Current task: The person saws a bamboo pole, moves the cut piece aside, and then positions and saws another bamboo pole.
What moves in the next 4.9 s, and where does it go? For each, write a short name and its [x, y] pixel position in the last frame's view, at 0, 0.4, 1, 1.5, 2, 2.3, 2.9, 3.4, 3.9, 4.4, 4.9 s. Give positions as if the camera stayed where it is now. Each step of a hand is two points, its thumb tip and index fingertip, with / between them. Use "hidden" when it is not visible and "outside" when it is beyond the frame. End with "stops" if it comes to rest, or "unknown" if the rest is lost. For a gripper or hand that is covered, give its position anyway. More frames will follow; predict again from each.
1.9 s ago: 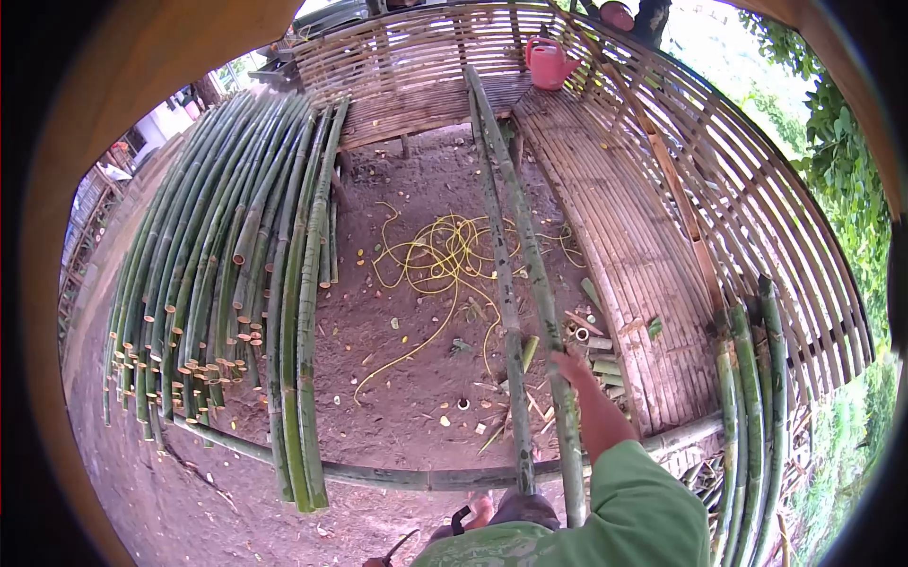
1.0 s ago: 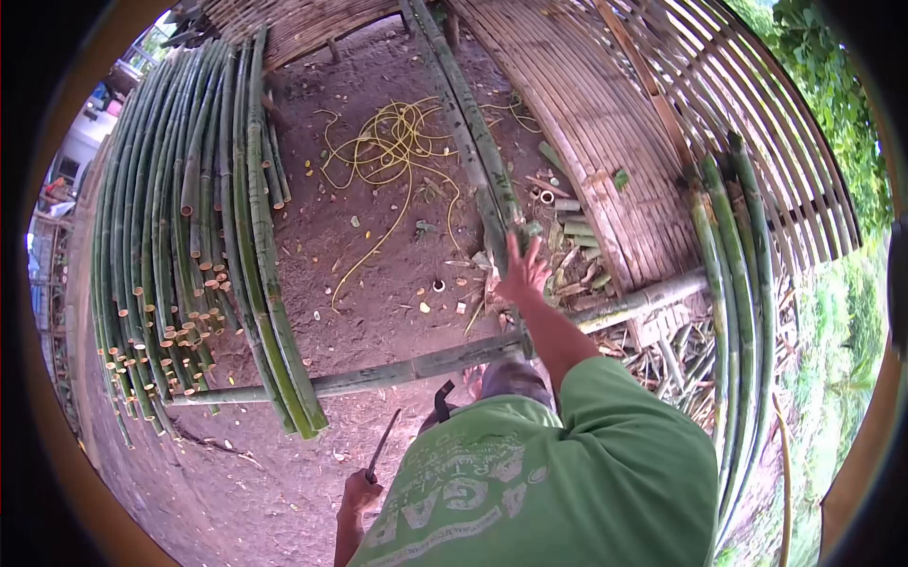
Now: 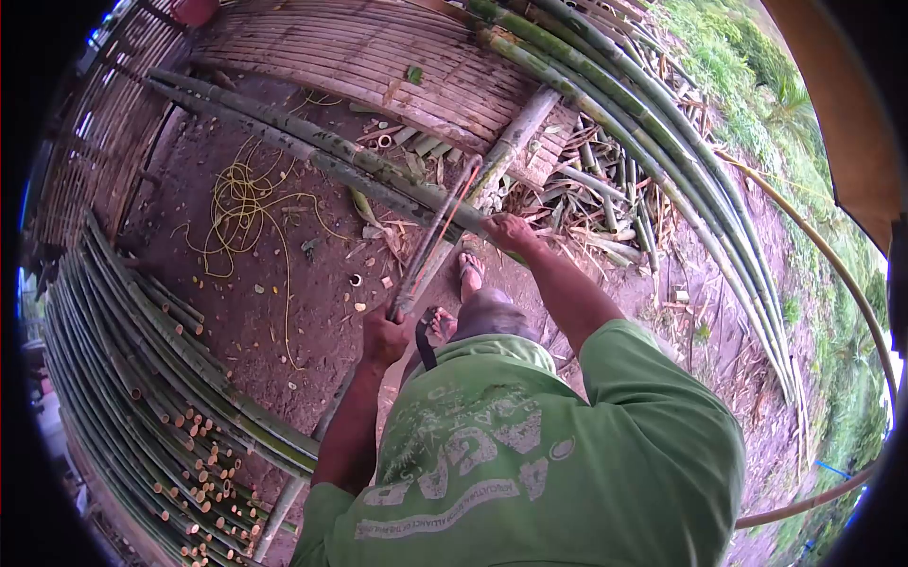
hacksaw: [434, 238] [452, 241] [472, 222] [478, 237] [489, 224] [463, 262] [482, 233] [472, 249] [496, 211] [470, 257] [501, 208]
mottled grey-green bamboo pole: [333, 145] [336, 142] [336, 143] [347, 153] [348, 151] [354, 154] [356, 155] [357, 154] [353, 149] [358, 150] [362, 150]
pale slender bamboo end section: hidden [616, 310] [616, 313] [614, 317] [619, 317] [610, 317] [610, 314] [601, 311] [615, 316] [596, 310] [604, 307]
left hand: [410, 314]/[398, 322] [416, 314]/[407, 318] [439, 285]/[434, 287] [443, 303]/[439, 303] [463, 288]/[457, 286] [423, 333]/[421, 334] [449, 303]/[444, 300] [436, 314]/[432, 316] [454, 287]/[454, 286] [436, 327]/[428, 329] [462, 273]/[462, 271]
right hand: [482, 221]/[495, 227] [477, 217]/[496, 224] [485, 248]/[496, 234] [501, 253]/[503, 245] stops

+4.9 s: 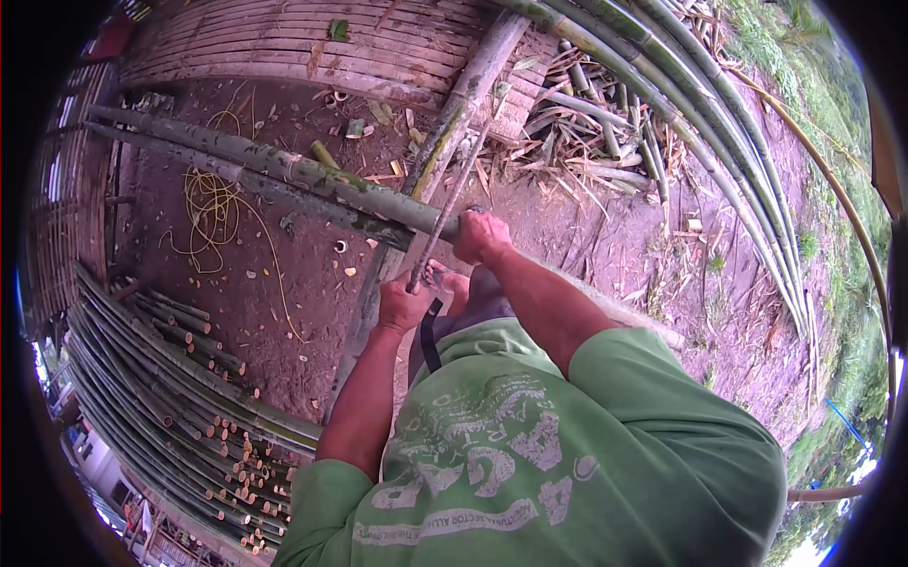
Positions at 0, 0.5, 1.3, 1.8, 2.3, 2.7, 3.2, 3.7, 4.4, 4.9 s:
hacksaw: [457, 191] [420, 261] [454, 200] [450, 226] [424, 315] [434, 297] [395, 387] [434, 428] [462, 448] [439, 452]
mottled grey-green bamboo pole: [278, 163] [279, 163] [287, 164] [283, 164] [224, 141] [224, 141] [219, 146] [203, 227] [214, 247] [221, 311]
pale slender bamboo end section: [593, 295] [610, 305] hidden hidden [773, 129] [779, 152] hidden hidden hidden hidden
left hand: [418, 282]/[419, 277] [395, 345]/[390, 342] [438, 267]/[436, 263] [434, 288]/[432, 282] [407, 351]/[403, 346] [420, 359]/[414, 359] [415, 451]/[410, 453] [457, 465]/[455, 468] [487, 478]/[481, 481] [466, 477]/[466, 477]
right hand: [468, 243]/[468, 232] [467, 245]/[469, 234] [469, 245]/[472, 230] [475, 253]/[479, 233] [683, 74]/[680, 64] [680, 78]/[687, 41] [428, 252]/[432, 212] [350, 363]/[353, 350] [422, 374]/[424, 341] [436, 343]/[433, 310]

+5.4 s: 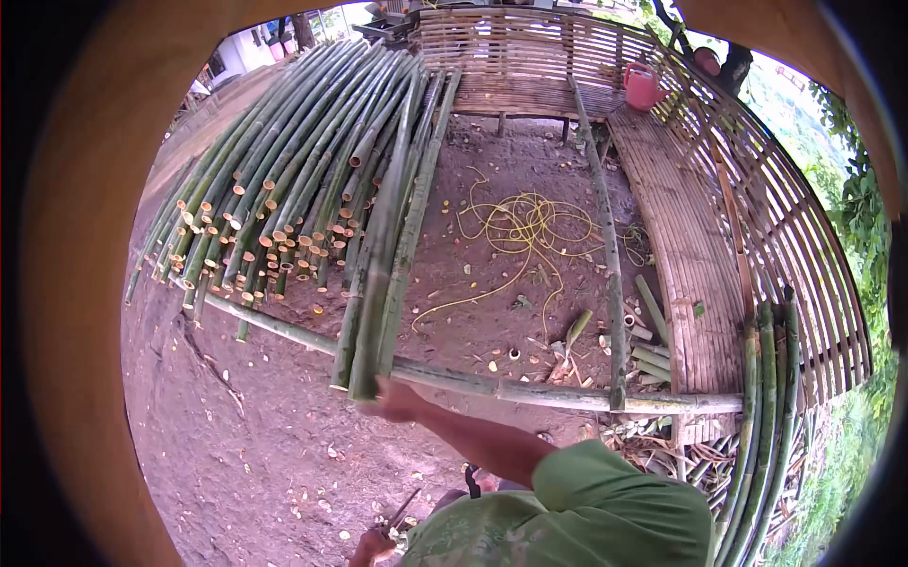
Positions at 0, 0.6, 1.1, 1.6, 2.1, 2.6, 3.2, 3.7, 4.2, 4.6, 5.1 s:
hacksaw: [403, 507] [440, 501] [473, 493] [560, 482] [556, 508] [559, 504] [537, 508] [557, 475] [577, 475] [589, 460] [610, 412]
green bamboo pole with mossy patches: [748, 404] [748, 404] [748, 404] [756, 426] [719, 426] [679, 326] [672, 258] [678, 256] [661, 292] [671, 302] [695, 301]
light green bamboo end section: hidden hidden outside outside [735, 537] [766, 467] [652, 476] [687, 473] hidden hidden hidden
left hand: [396, 543]/[385, 543] [427, 531]/[416, 525] [462, 522]/[444, 516] [539, 521]/[530, 516] [540, 540]/[527, 538] [549, 543]/[531, 541] [525, 533]/[511, 530] [541, 511]/[529, 505] [554, 521]/[539, 517] [561, 506]/[544, 500] [591, 467]/[576, 464]
right hand: [362, 411]/[374, 377] [589, 487]/[599, 480] [707, 530]/[724, 525] [712, 522]/[723, 517] [672, 538]/[678, 529] [746, 311]/[756, 301] [643, 530]/[656, 516] [698, 436]/[706, 425] [634, 554]/[636, 548] [640, 542]/[644, 531] [653, 515]/[660, 515]

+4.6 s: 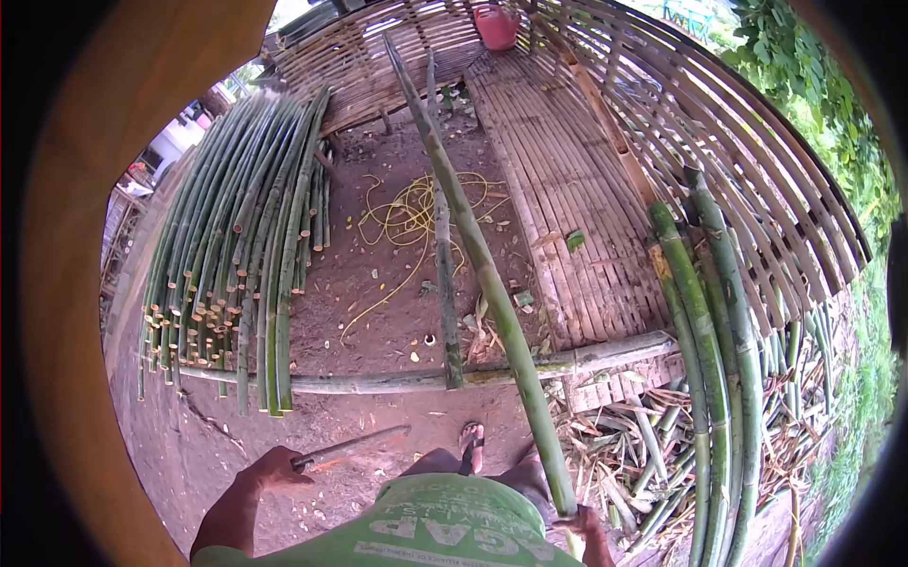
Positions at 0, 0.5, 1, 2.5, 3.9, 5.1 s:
hacksaw: [353, 447] [365, 401] [400, 385] [491, 377] [462, 451] [467, 473]
green bamboo pole with mossy patches: [480, 255] [501, 245] [481, 249] [471, 265] [480, 287] [475, 302]
left hand: [310, 484]/[293, 475] [343, 454]/[326, 450] [380, 433]/[376, 430] [430, 400]/[419, 398] [395, 465]/[389, 463] [398, 493]/[403, 486]
right hand: [553, 527]/[567, 512] [548, 501]/[566, 497] [524, 502]/[554, 480] [503, 453]/[521, 441] [491, 454]/[501, 448] [489, 468]/[498, 462]

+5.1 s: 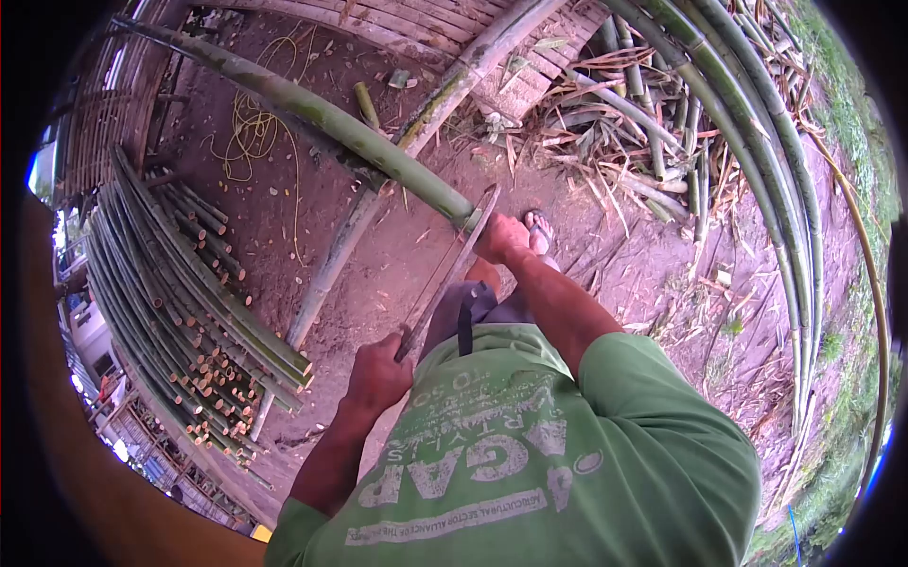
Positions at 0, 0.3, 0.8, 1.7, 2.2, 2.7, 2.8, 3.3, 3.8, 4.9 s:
hacksaw: [451, 272] [487, 207] [481, 228] [480, 228] [476, 227] [468, 234] [476, 211] [449, 264] [454, 253] [482, 204]
left hand: [404, 361]/[403, 349] [447, 272]/[448, 263] [434, 293]/[435, 284] [436, 293]/[438, 279] [439, 294]/[435, 284] [424, 308]/[425, 300] [442, 271]/[444, 264] [412, 342]/[409, 329] [409, 330]/[414, 308] [452, 270]/[452, 260]
right hand: [485, 246]/[489, 231] [488, 240]/[494, 227] [482, 238]/[492, 223] [489, 239]/[496, 225] [478, 246]/[491, 232] [477, 251]/[493, 233] [477, 245]/[496, 225] [486, 248]/[493, 229] [485, 246]/[493, 231] [496, 237]/[506, 217]

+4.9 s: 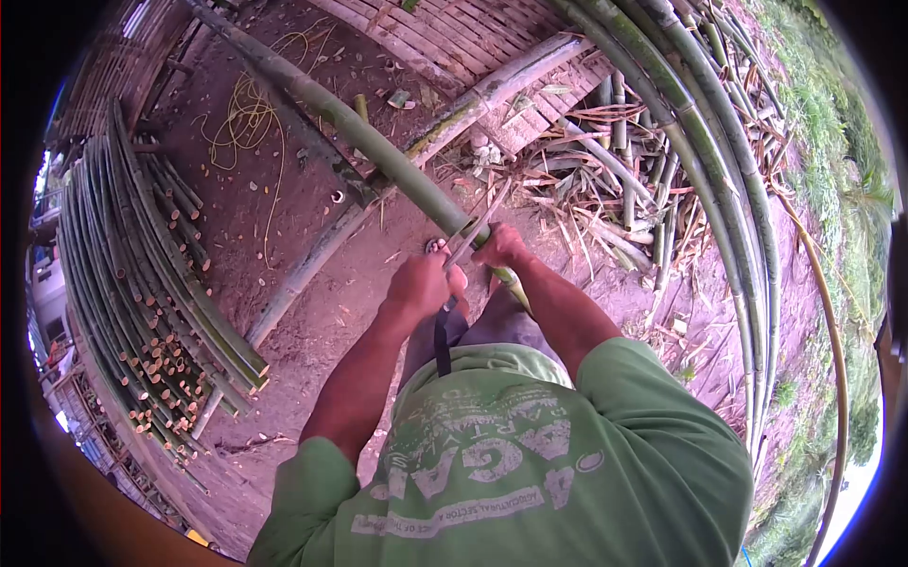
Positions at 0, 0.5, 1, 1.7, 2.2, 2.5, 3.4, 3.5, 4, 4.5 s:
hacksaw: [477, 224] [468, 222] [420, 289] [289, 353] [298, 344] [297, 340] [313, 367] [322, 375] [308, 338] [321, 320]
green bamboo pole with mossy patches: [340, 118] [340, 111] [304, 92] [231, 129] [234, 128] [220, 145] [150, 234] [178, 262] stops
light green bamboo end section: [514, 286] [492, 295] [509, 224] [333, 202] [333, 202] [333, 202] [333, 202] [333, 202] [513, 220] [338, 158]
left hand: [440, 282]/[440, 272] [441, 264]/[438, 259] [376, 361]/[367, 356] [324, 431]/[322, 441] [330, 416]/[329, 425] [329, 412]/[328, 420] [348, 435]/[351, 440] [351, 436]/[353, 440] [328, 409]/[327, 412] [331, 399]/[326, 408]
right hand: [479, 259]/[489, 243] [470, 265]/[478, 245] [495, 164]/[512, 149] [356, 301]/[370, 269] [386, 292]/[396, 252] [392, 283]/[404, 247] [226, 342]/[223, 334] [250, 332]/[239, 320] [552, 275]/[568, 251] [445, 155]/[465, 116]

